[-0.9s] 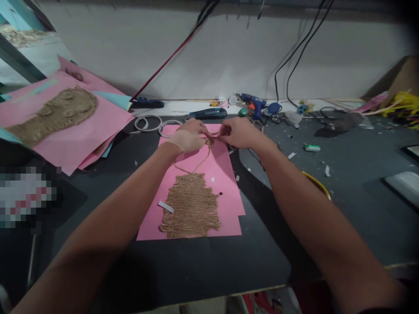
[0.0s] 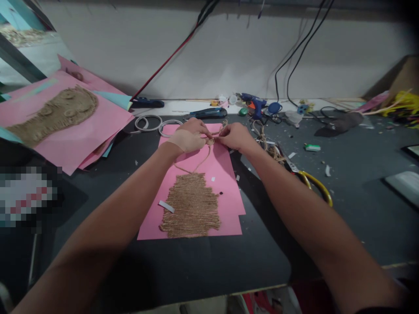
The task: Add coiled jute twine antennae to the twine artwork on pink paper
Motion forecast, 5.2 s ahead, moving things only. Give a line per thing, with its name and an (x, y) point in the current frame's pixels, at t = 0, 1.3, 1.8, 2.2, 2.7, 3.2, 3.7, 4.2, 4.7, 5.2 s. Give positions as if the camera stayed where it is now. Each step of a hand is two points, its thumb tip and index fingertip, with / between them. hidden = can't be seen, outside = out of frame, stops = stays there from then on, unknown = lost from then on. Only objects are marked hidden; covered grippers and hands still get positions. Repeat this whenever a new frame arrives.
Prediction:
red and yellow scissors: (304, 178) (293, 178) (342, 167) (261, 144) (245, 154) (240, 151) (238, 151) stops
right hand: (215, 140)/(219, 140) (300, 192)/(313, 194) (317, 181)/(333, 177) (268, 137)/(249, 158) (240, 144)/(243, 168) (233, 144)/(238, 166) (227, 148)/(237, 166) (224, 156)/(240, 165) (228, 150)/(239, 166) (231, 151)/(237, 169)

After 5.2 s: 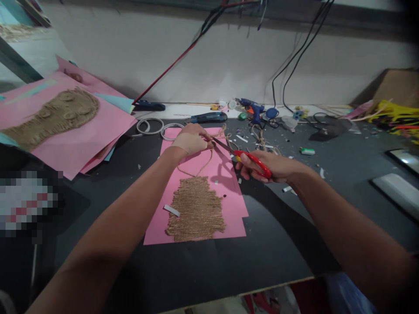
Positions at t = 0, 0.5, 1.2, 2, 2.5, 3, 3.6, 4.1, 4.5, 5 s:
red and yellow scissors: (244, 158) (243, 155) (243, 152) (241, 153) (241, 153) (241, 152) (241, 152) (242, 151) stops
right hand: (236, 155)/(240, 172) (237, 150)/(239, 170) (233, 148)/(239, 166) (229, 152)/(239, 167) (227, 152)/(243, 167) (226, 153)/(246, 167) (232, 162)/(246, 167) (232, 158)/(241, 165) (231, 156)/(239, 163) (227, 153)/(240, 164)

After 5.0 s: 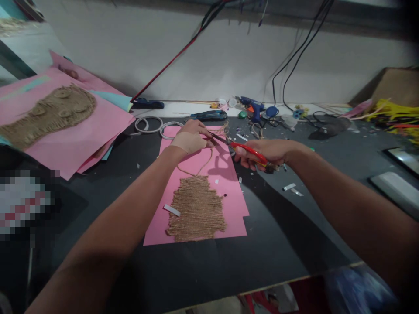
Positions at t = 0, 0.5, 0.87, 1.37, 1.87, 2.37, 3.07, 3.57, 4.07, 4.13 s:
red and yellow scissors: (240, 148) (240, 148) (242, 149) (267, 172) (278, 174) stops
right hand: (228, 152)/(240, 163) (226, 151)/(244, 162) (230, 154)/(252, 168) (256, 173)/(271, 179) (256, 163)/(263, 166) (214, 140)/(220, 149) (217, 142)/(219, 144) (215, 146)/(216, 144) stops

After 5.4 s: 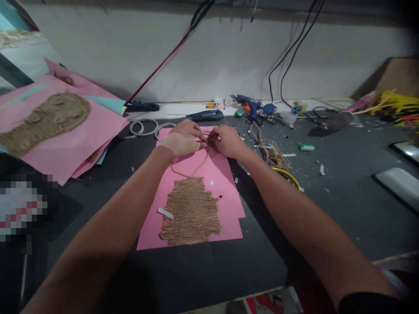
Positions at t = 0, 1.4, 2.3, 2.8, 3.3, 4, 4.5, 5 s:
thin white tape roll: (166, 132) (166, 132) (166, 132) (166, 132) (159, 142) (158, 141) (162, 137) (191, 156)
pink paper with twine artwork: (191, 188) (191, 188) (189, 187) (190, 185) (187, 202) (189, 203) (181, 215) (181, 215)
loose jute twine strand: (220, 133) (220, 133) (220, 133) (220, 133) (220, 133) (217, 143) (239, 141) (234, 148)
left hand: (205, 145)/(205, 142) (204, 146)/(203, 145) (157, 148)/(156, 146) (160, 151)/(158, 152) (162, 153)/(161, 154) (170, 159)/(167, 159) (159, 149)/(163, 147) (154, 166)/(177, 167)
right hand: (213, 139)/(208, 140) (229, 154)/(230, 159) (212, 158)/(208, 151) (220, 163)/(209, 149) (218, 172)/(206, 157) (233, 156)/(224, 145) (253, 144)/(261, 128) (208, 159)/(203, 146)

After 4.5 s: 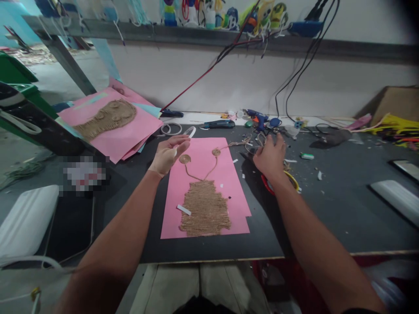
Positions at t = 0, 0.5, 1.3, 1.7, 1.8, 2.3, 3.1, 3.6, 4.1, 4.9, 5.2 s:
thin white tape roll: (187, 136) (209, 152) (217, 144) (214, 145) (215, 145) (207, 141) (198, 146) (198, 147) (208, 156) (212, 149) (213, 148)
left hand: (189, 142)/(190, 142) (191, 149)/(202, 154) (197, 148)/(209, 149) (192, 143)/(207, 145) (191, 142)/(206, 145) (183, 136)/(199, 139) (176, 132)/(193, 136) (172, 132)/(190, 135) unknown
right hand: (259, 148)/(267, 136) (223, 154)/(220, 144) (225, 148)/(222, 155) (222, 153)/(223, 141) (223, 152)/(222, 142) (216, 162)/(216, 161) (181, 214)/(174, 216) (241, 178)/(237, 179) (217, 158)/(214, 147) (221, 153)/(222, 143) (224, 150)/(225, 152)

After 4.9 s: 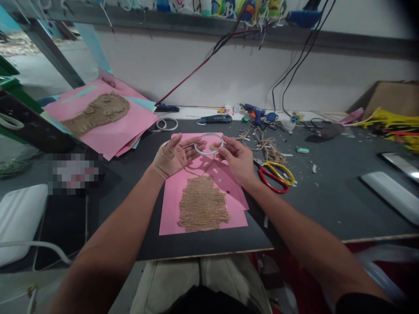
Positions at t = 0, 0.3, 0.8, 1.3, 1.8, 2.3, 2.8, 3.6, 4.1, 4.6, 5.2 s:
thin white tape roll: (209, 144) (210, 143) (208, 143) (203, 147) (202, 148) (202, 150) (202, 152) (202, 151) (203, 150) (202, 150) (205, 146)
right hand: (218, 148)/(220, 137) (221, 145)/(222, 146) (216, 149)/(220, 139) (216, 152)/(209, 150) (214, 156)/(208, 154) (211, 158)/(209, 152) (210, 160)/(211, 157) (215, 159)/(211, 157) (217, 159)/(210, 153) (211, 159)/(209, 152) (219, 149)/(218, 146)

